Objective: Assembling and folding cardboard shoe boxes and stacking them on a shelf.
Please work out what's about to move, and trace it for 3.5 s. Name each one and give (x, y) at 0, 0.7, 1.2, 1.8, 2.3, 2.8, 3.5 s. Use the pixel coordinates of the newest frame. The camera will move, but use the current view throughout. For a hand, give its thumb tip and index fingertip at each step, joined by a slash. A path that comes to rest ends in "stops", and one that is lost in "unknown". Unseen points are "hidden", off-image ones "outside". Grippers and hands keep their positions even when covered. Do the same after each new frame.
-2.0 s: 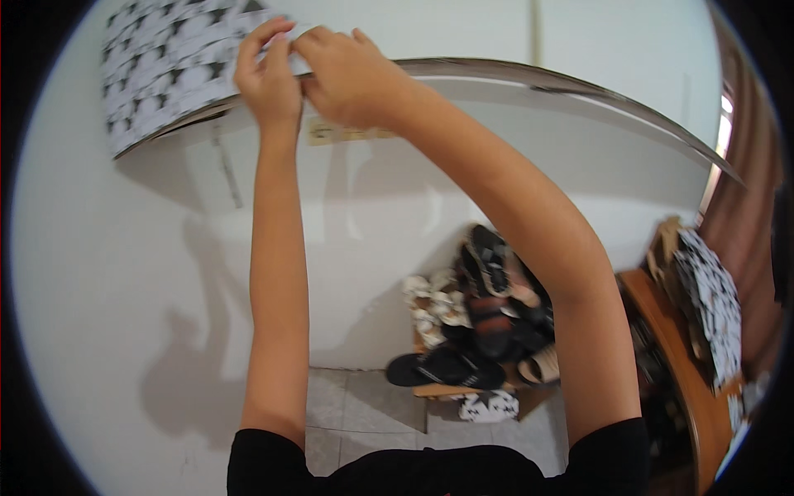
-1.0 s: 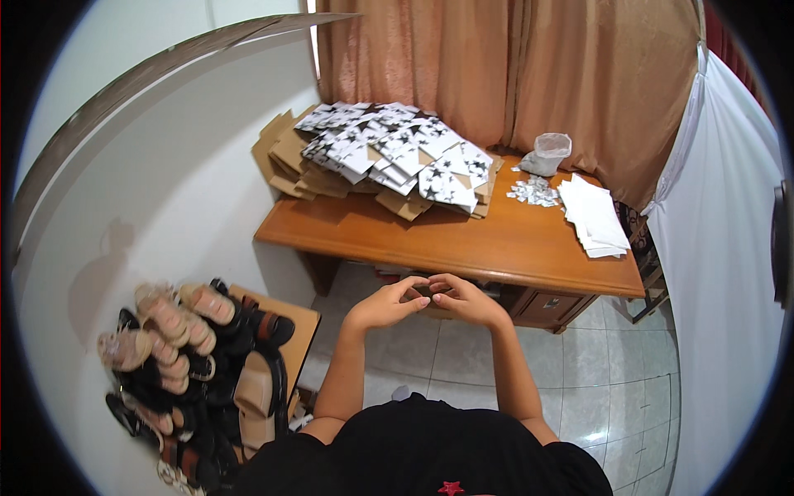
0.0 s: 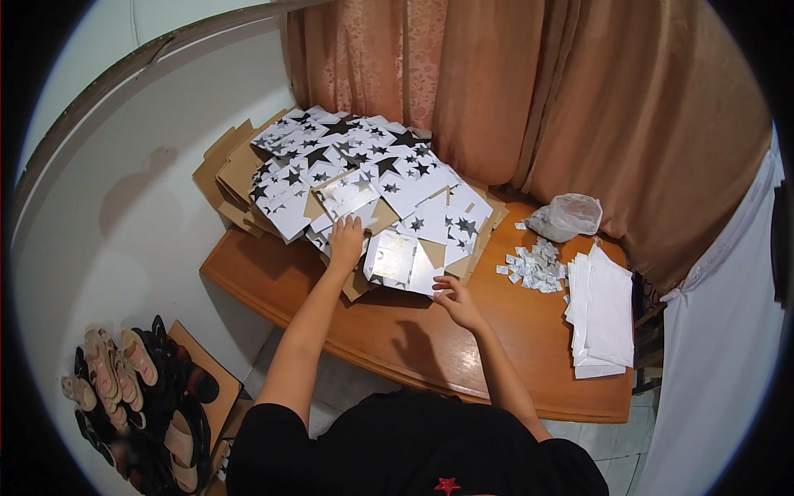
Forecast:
star-patterned cardboard shoe box: (399, 227) (414, 231) (480, 305) (509, 349) stops
left hand: (359, 231)/(356, 221) (342, 206)/(356, 201) (396, 254)/(412, 253) (421, 319)/(421, 301) (447, 334)/(427, 319) (466, 375)/(440, 316) (487, 373)/(477, 326)
right hand: (434, 295)/(434, 280) (476, 286)/(508, 284) (536, 374)/(542, 372) (575, 360)/(579, 358) (568, 361)/(570, 358) (557, 357)/(569, 341) (547, 370)/(555, 352)

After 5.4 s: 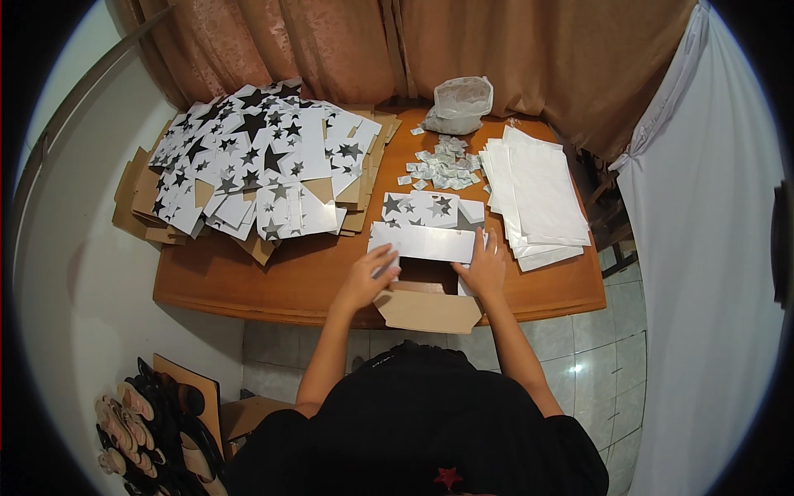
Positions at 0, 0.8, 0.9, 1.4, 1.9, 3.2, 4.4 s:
star-patterned cardboard shoe box: (426, 258) (434, 264) (433, 267) (436, 269) (434, 274) (419, 251) (509, 196)
left hand: (394, 271)/(389, 255) (388, 335)/(401, 292) (389, 321)/(397, 291) (399, 260)/(376, 237) (397, 259)/(370, 242) (467, 299)/(477, 291) (490, 235)/(484, 212)
right hand: (457, 265)/(483, 230) (462, 250)/(483, 230) (472, 242)/(482, 230) (462, 262)/(483, 233) (465, 259)/(489, 232) (471, 239)/(469, 243) (519, 238)/(531, 226)

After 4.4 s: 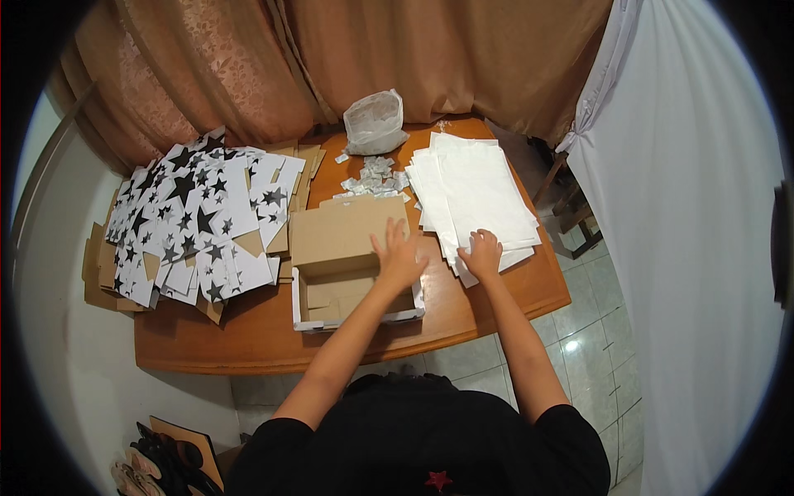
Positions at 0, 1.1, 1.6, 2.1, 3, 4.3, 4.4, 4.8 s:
star-patterned cardboard shoe box: (352, 273) (316, 321) (316, 321) (316, 321) (311, 274) (338, 264) stops
white tissue paper sheet: (483, 196) (396, 244) (354, 266) (352, 259) (362, 262) (347, 272) stops
small silica gel packet: hidden hidden hidden hidden hidden (387, 181) (387, 177) (367, 225)
left hand: (424, 258)/(415, 234) (364, 244)/(365, 244) (316, 275)/(310, 265) (363, 298)/(359, 297) (372, 312)/(362, 311) (382, 224)/(375, 219) (379, 222)/(372, 216) (331, 234)/(321, 222)
right hand: (462, 250)/(474, 235) (380, 316)/(375, 303) (368, 300)/(368, 281) (362, 299)/(375, 298) (400, 258)/(420, 240) (384, 189)/(389, 189) (389, 180)/(392, 180) (377, 226)/(373, 218)

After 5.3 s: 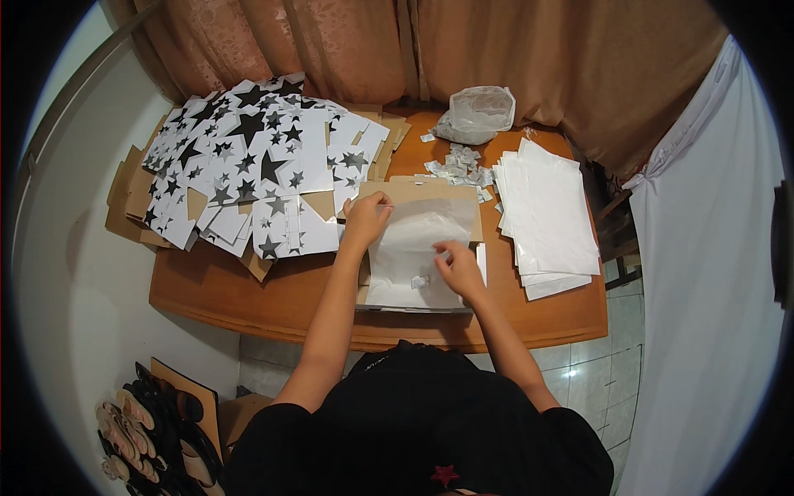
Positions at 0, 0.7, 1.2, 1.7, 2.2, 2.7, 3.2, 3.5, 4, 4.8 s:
star-patterned cardboard shoe box: (418, 252) (418, 252) (418, 252) (420, 247) (420, 249) (415, 275) stops
white tissue paper sheet: (418, 254) (414, 268) (414, 276) (416, 276) (415, 276) hidden hidden hidden hidden hidden
left hand: (391, 209)/(388, 206) (392, 238)/(392, 231) (390, 292)/(390, 282) (415, 295)/(403, 296) (367, 261)/(350, 242) (371, 276)/(358, 253) (398, 332)/(399, 314) (407, 323)/(403, 301) (411, 329)/(403, 305) (398, 316)/(403, 311)
right hand: (440, 258)/(438, 246) (405, 277)/(405, 260) (441, 281)/(443, 268) (458, 237)/(473, 214) (511, 219)/(498, 213) (475, 289)/(479, 283) (447, 312)/(465, 286) (447, 306)/(461, 283) (444, 305)/(454, 285) (442, 306)/(446, 289)

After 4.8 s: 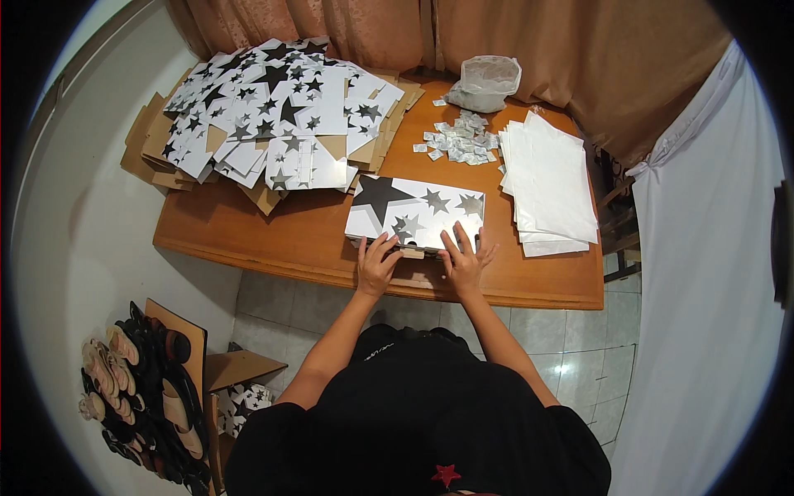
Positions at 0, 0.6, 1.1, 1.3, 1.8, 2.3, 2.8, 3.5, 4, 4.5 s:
left hand: (396, 259)/(400, 253) (407, 251)/(404, 247) (403, 259)/(408, 249) (404, 257)/(410, 248) (405, 259)/(408, 253) (404, 254)/(409, 247) (403, 248)/(405, 241) (405, 247)/(400, 235) stops
right hand: (439, 251)/(444, 235) (420, 250)/(424, 243) (417, 248)/(424, 244) (416, 246)/(423, 244) (414, 250)/(423, 243) (414, 247)/(423, 244) (414, 243)/(422, 241) (417, 247)/(422, 237) stops

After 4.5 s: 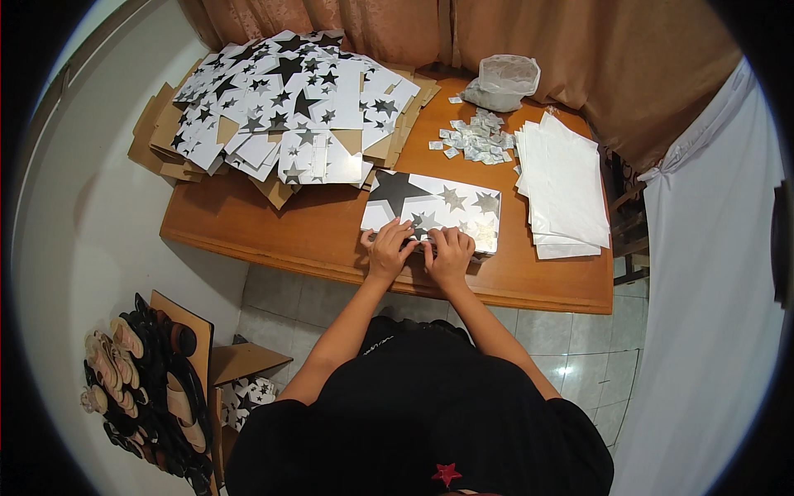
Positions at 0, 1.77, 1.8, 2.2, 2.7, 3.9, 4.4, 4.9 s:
star-patterned cardboard shoe box: (431, 212) (274, 418) (264, 435) outside outside hidden hidden hidden
left hand: (416, 242)/(410, 234) (329, 462)/(298, 439) (319, 477)/(288, 455) outside outside unknown
right hand: (425, 243)/(434, 232) (361, 445)/(318, 398) (347, 457)/(300, 416) outside outside unknown

